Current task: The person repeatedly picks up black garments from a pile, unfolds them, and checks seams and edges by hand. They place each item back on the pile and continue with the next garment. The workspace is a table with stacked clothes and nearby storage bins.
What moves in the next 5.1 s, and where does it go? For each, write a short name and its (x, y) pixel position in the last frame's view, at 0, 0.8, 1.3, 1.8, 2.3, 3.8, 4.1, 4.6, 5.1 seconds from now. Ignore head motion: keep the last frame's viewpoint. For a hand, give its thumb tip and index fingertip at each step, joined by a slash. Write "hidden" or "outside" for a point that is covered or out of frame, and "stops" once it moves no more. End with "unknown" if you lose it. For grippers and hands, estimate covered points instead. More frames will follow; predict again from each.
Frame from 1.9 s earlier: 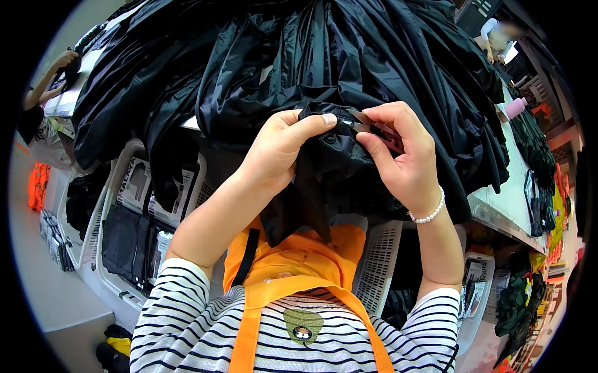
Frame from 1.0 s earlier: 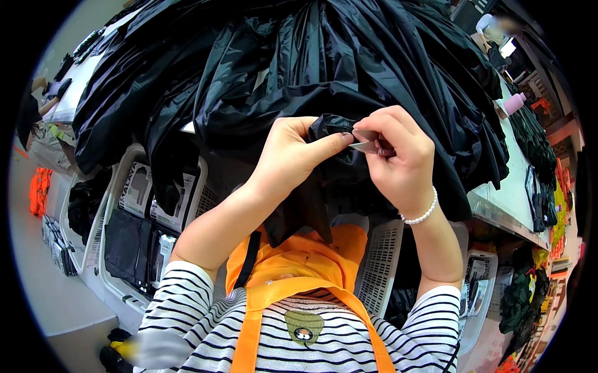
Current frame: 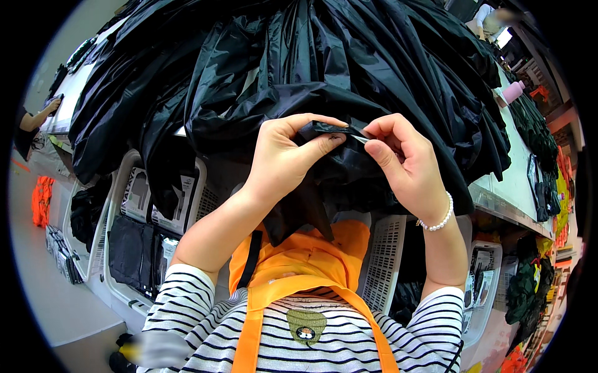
thread snips: (372, 143) (372, 145) (355, 103) (314, 98) (300, 109) (358, 137) (307, 131) (318, 178) (329, 216)
black nylon garment: (335, 145) (331, 148) (343, 154) (366, 187) hidden hidden hidden hidden hidden
black nylon garment: hidden hidden (146, 157) (146, 157) (178, 171) (266, 184) (265, 190) (272, 165) (273, 169)
left hand: (337, 141)/(342, 129) (343, 152)/(351, 139) (378, 266)/(381, 257) (211, 150)/(194, 127) (150, 135)/(156, 140) (255, 159)/(261, 166) (254, 191)/(264, 178) (260, 190)/(252, 172) (267, 205)/(252, 204)
right hand: (366, 146)/(372, 138) (364, 152)/(376, 143) (324, 119)/(330, 96) (314, 103)/(320, 108) (289, 115)/(293, 111) (308, 139)/(303, 103) (282, 138)/(287, 137) (305, 152)/(303, 150) (313, 181)/(316, 177)

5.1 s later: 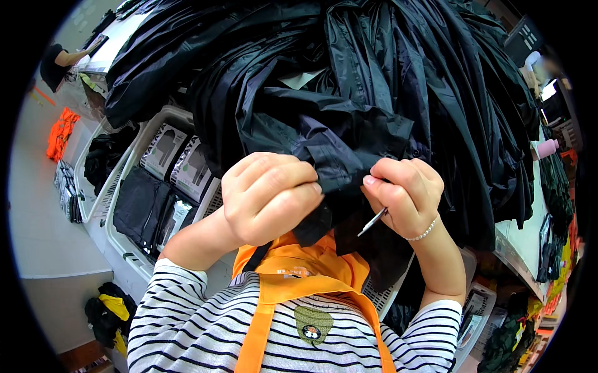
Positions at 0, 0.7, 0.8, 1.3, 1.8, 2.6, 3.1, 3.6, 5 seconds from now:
thread snips: (376, 219) (363, 153) (362, 146) (354, 117) (349, 152) (410, 96) (460, 96) (448, 100) (405, 78)
black nylon garment: (336, 159) (393, 160) (369, 155) (346, 172) hidden hidden hidden hidden hidden
black nylon garment: (215, 121) (215, 121) (215, 121) (224, 120) (224, 99) (307, 117) (351, 116) (330, 114) (394, 196)
black nylon garment: hidden hidden hidden hidden hidden hidden (243, 65) (243, 65) (342, 66)
left hand: (319, 192)/(311, 187) (420, 232)/(423, 195) (412, 233)/(413, 197) (199, 149)/(214, 149) (313, 161)/(306, 135) (256, 115)/(243, 72) (265, 123)/(265, 110) (235, 105)/(259, 100) (359, 89)/(346, 85)
right hand: (369, 182)/(374, 178) (499, 122)/(476, 113) (369, 110)/(355, 110) (346, 118)/(342, 118) (306, 170)/(314, 105) (385, 100)/(377, 101) (444, 95)/(435, 92) (429, 97)/(419, 95) (392, 70)/(374, 71)

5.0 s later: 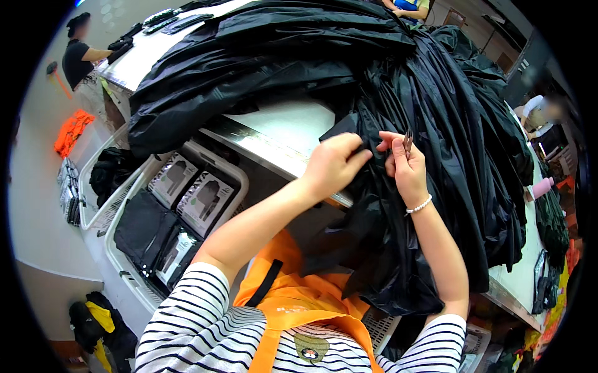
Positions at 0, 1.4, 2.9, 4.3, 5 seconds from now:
thread snips: (407, 145) (414, 152) (404, 155) (385, 146) (368, 142)
black nylon garment: (353, 135) (341, 140) (363, 151) (346, 152) (341, 149)
left hand: (366, 156)/(355, 151) (292, 109)/(301, 112) (368, 146)/(374, 135) (356, 151)/(354, 146) (354, 146)/(350, 143)
right hand: (396, 139)/(380, 138) (392, 155)/(388, 143) (380, 158)/(381, 148) (369, 140)/(373, 140) (363, 146)/(369, 141)

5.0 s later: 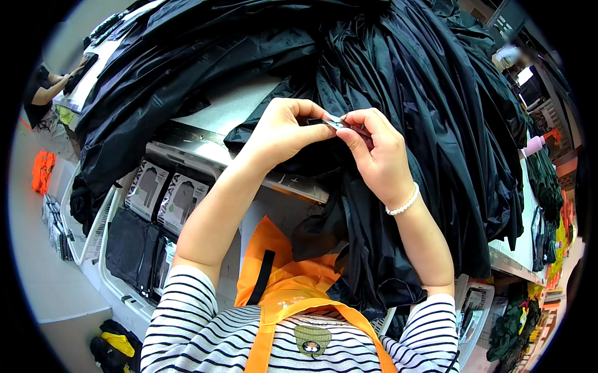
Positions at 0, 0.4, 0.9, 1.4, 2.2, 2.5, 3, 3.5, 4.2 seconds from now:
thread snips: (348, 126) (382, 116) (364, 113) (350, 111) (361, 161) (357, 154) (379, 106) (366, 165) (407, 158)
black nylon garment: (313, 149) (303, 141) (346, 202) (367, 206) (355, 251) stops
black nylon garment: hidden hidden hidden (304, 75) (304, 75) (302, 76) (315, 122) (303, 162) (345, 158)
left hand: (330, 131)/(325, 126) (337, 161)/(332, 154) (386, 297)/(386, 290) (386, 282)/(394, 281) (245, 42)/(277, 27) (275, 74)/(285, 63) (309, 138)/(309, 131) (273, 163)/(274, 153) (310, 178)/(315, 138)
right hand: (341, 132)/(348, 123) (362, 105)/(367, 100) (357, 109)/(380, 92) (345, 114)/(340, 105) (364, 160)/(363, 155) (361, 151)/(359, 144) (378, 109)/(379, 107) (355, 157)/(348, 146) (383, 159)/(378, 153)

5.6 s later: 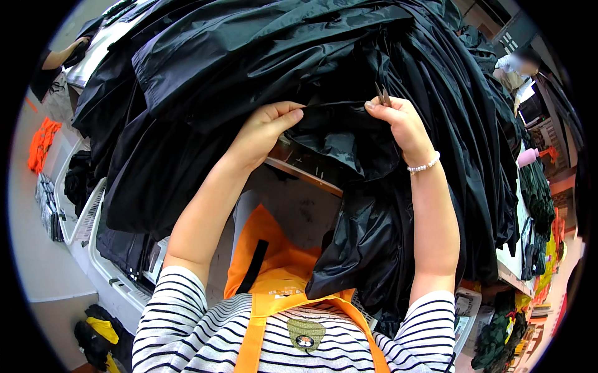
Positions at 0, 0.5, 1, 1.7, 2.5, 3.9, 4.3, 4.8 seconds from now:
thread snips: (384, 98) (407, 105) (389, 111) (372, 108) (365, 110) (401, 180) (401, 184) (369, 172)
black nylon garment: (341, 140) (341, 127) (343, 136) (340, 135) (342, 138) (392, 202) stops
left hand: (301, 113)/(310, 109) (314, 86)/(323, 85) (336, 102)/(342, 107) (344, 113)/(339, 104) (347, 118)/(344, 110) (252, 45)/(250, 28) (256, 94)/(266, 76) (324, 179)/(337, 147)
right hand: (367, 104)/(363, 113) (370, 102)/(374, 93) (357, 115)/(358, 112) (371, 110)/(377, 109) (364, 113)/(374, 111) (409, 179)/(403, 174) (410, 185)/(402, 175) (374, 171)/(377, 172)

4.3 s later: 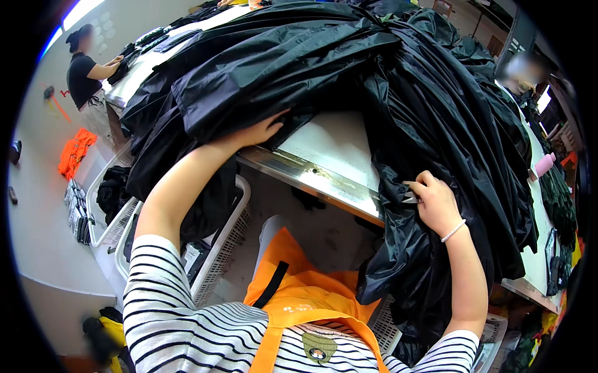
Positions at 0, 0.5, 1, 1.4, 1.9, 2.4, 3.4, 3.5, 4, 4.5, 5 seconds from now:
thread snips: (411, 197) (377, 184) (260, 100) (377, 143) (505, 226) (463, 193) (447, 198) (445, 198) (443, 190) (439, 186) (456, 143)
black nylon garment: (243, 84) (243, 84) (264, 85) (421, 157) (417, 174) (411, 180) (406, 169) (404, 170) (402, 182) (399, 182) (406, 176)
left hand: (281, 122)/(289, 106) (337, 191)/(347, 162) (397, 219)/(398, 188) (388, 218)/(395, 185) (375, 223)/(396, 176) (391, 158)/(394, 162) (422, 196)/(412, 187) (421, 198)/(420, 179) (421, 183)/(414, 177) (420, 187)/(415, 182) (446, 236)/(452, 232)
right hand: (420, 196)/(411, 188) (380, 181)/(386, 184) (282, 95)/(273, 87) (480, 180)/(478, 165) (489, 214)/(496, 191) (442, 188)/(439, 193) (435, 191)/(438, 186) (434, 187)/(438, 184) (436, 193)/(445, 184) (431, 188)/(437, 180) (434, 147)/(436, 133)

